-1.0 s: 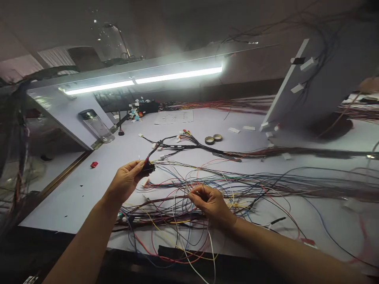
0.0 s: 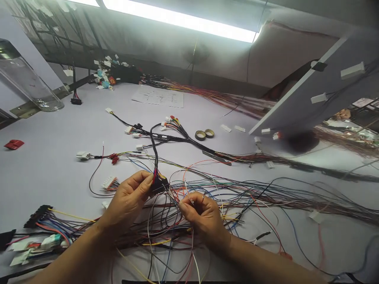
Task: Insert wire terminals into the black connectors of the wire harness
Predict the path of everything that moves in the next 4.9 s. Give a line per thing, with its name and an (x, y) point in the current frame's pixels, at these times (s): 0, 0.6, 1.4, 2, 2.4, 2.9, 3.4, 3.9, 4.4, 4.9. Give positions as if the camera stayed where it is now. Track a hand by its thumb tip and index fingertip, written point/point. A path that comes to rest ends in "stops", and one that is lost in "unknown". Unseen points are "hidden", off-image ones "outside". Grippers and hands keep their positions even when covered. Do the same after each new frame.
black connector on taped harness branch: (159, 186) (164, 196) (170, 207) (166, 208) (165, 206) (161, 210) (164, 205) (87, 187) (83, 191) (83, 191)
bunch of thin white and red wires with terminals: (185, 225) (188, 220) (192, 230) (193, 227) (193, 216) (192, 212) (194, 221) (207, 238) (193, 283) (216, 182)
left hand: (155, 177)/(158, 182) (160, 185)/(163, 193) (169, 195)/(168, 200) (161, 198)/(166, 200) (165, 193)/(164, 200) (165, 191)/(163, 197) (163, 191)/(165, 185) (99, 176)/(105, 179) (165, 233)/(172, 203) (196, 140)/(178, 130)
right hand: (180, 206)/(182, 211) (184, 198)/(186, 204) (179, 204)/(185, 212) (182, 207)/(180, 210) (185, 200)/(185, 201) (187, 198)/(183, 194) (185, 198)/(182, 193) (206, 193)/(205, 187) (178, 229)/(193, 215) (243, 64)/(203, 109)

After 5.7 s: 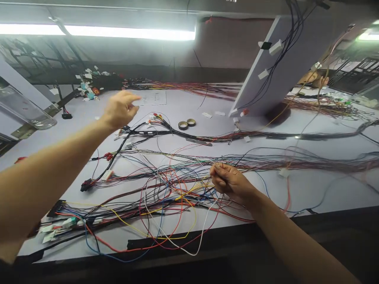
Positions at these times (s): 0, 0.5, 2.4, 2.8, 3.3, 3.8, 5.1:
bunch of thin white and red wires with terminals: (214, 201) (197, 212) hidden hidden (222, 199) (189, 206) (190, 207)
left hand: (141, 109)/(142, 100) (147, 166)/(147, 167) (108, 223)/(117, 212) (108, 214)/(116, 205) (148, 191)/(148, 179) (148, 228)/(159, 226) (151, 202)/(151, 200)
right hand: (213, 165)/(212, 176) (191, 174)/(191, 186) unknown

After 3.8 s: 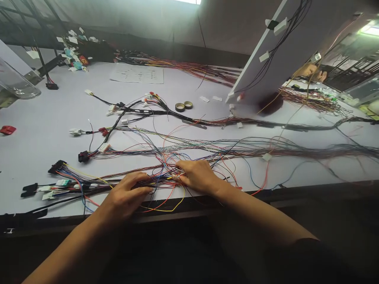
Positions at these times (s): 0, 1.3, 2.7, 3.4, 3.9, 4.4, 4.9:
bunch of thin white and red wires with terminals: (181, 178) (181, 179) (181, 179) (180, 179) (183, 178) (183, 175) (212, 181)
left hand: (144, 193)/(155, 191) (147, 172)/(146, 172) (161, 168)/(154, 173) (153, 165)/(151, 167) (147, 164)/(145, 165) (137, 186)/(142, 172) (101, 218)/(105, 178)
right hand: (175, 176)/(176, 168) (176, 178)/(180, 175) (175, 178)/(179, 175) (175, 177)/(180, 175) (177, 173)/(182, 172) (175, 178)/(177, 163) (194, 170)/(187, 160)

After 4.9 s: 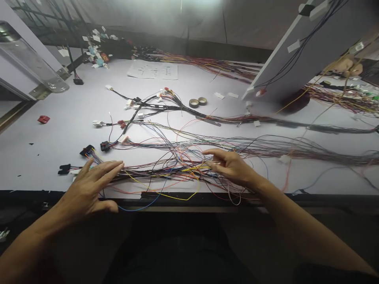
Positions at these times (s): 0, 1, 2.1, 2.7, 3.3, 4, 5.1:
bunch of thin white and red wires with terminals: (225, 177) (257, 172) (184, 170) (184, 172) (181, 172) (183, 171) (178, 176)
multicolored wire bundle: (157, 171) (159, 170) (149, 168) (163, 167) (166, 168) (158, 170) (146, 172)
left hand: (118, 202)/(122, 166) (139, 173)/(139, 161) (118, 173)/(125, 163) (167, 147)/(172, 148) (165, 156)/(165, 157) (154, 155)/(151, 157) (128, 147)/(130, 141)
right hand: (207, 165)/(200, 155) (244, 139)/(242, 144) (179, 169)/(177, 160) (177, 170)/(177, 161) (178, 169)/(177, 161) (178, 169)/(177, 161) (157, 164)/(159, 166)

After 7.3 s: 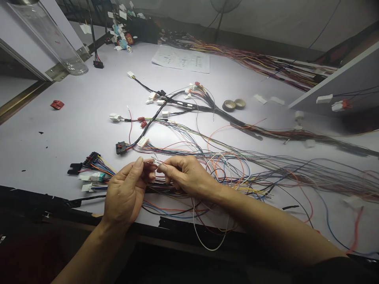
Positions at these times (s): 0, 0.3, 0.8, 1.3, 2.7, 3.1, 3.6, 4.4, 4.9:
bunch of thin white and red wires with terminals: (192, 196) (192, 196) (326, 203) (320, 208) (302, 206) (300, 205) (302, 207) (303, 208) (246, 216)
left hand: (142, 159)/(150, 160) (143, 160)/(150, 161) (148, 140)/(152, 144) (140, 156)/(142, 157) (181, 179)/(186, 171) (140, 157)/(140, 152) (140, 156)/(136, 158) (169, 115)/(171, 102) (243, 269)/(249, 264)

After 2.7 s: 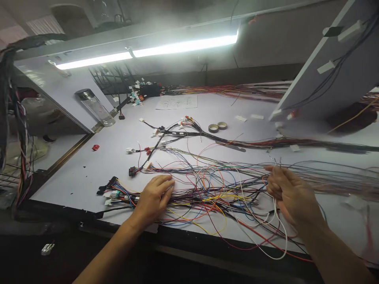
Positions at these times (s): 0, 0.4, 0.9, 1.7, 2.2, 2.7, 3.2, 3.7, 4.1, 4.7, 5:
bunch of thin white and red wires with terminals: (275, 205) (274, 204) (275, 206) (276, 206) (211, 208) (198, 222) (195, 229) (192, 228) (190, 230) (183, 231) (188, 227)
left hand: (174, 189)/(179, 184) (146, 176)/(146, 173) (145, 175)/(143, 178) (152, 145)/(153, 139) (211, 252)/(217, 250) (208, 260)/(216, 262) (157, 198)/(160, 190) (161, 203)/(164, 199) (160, 206)/(162, 203) (112, 188)/(117, 176) (115, 180)/(119, 173)
right hand: (273, 166)/(264, 169) (272, 167)/(263, 168) (273, 168)/(264, 169) (274, 167)/(264, 168) (193, 175)/(188, 184) (171, 183)/(170, 196) (167, 196)/(165, 208) (163, 199)/(174, 213) (163, 202)/(168, 213) (166, 203)/(167, 207) (168, 196)/(169, 201)

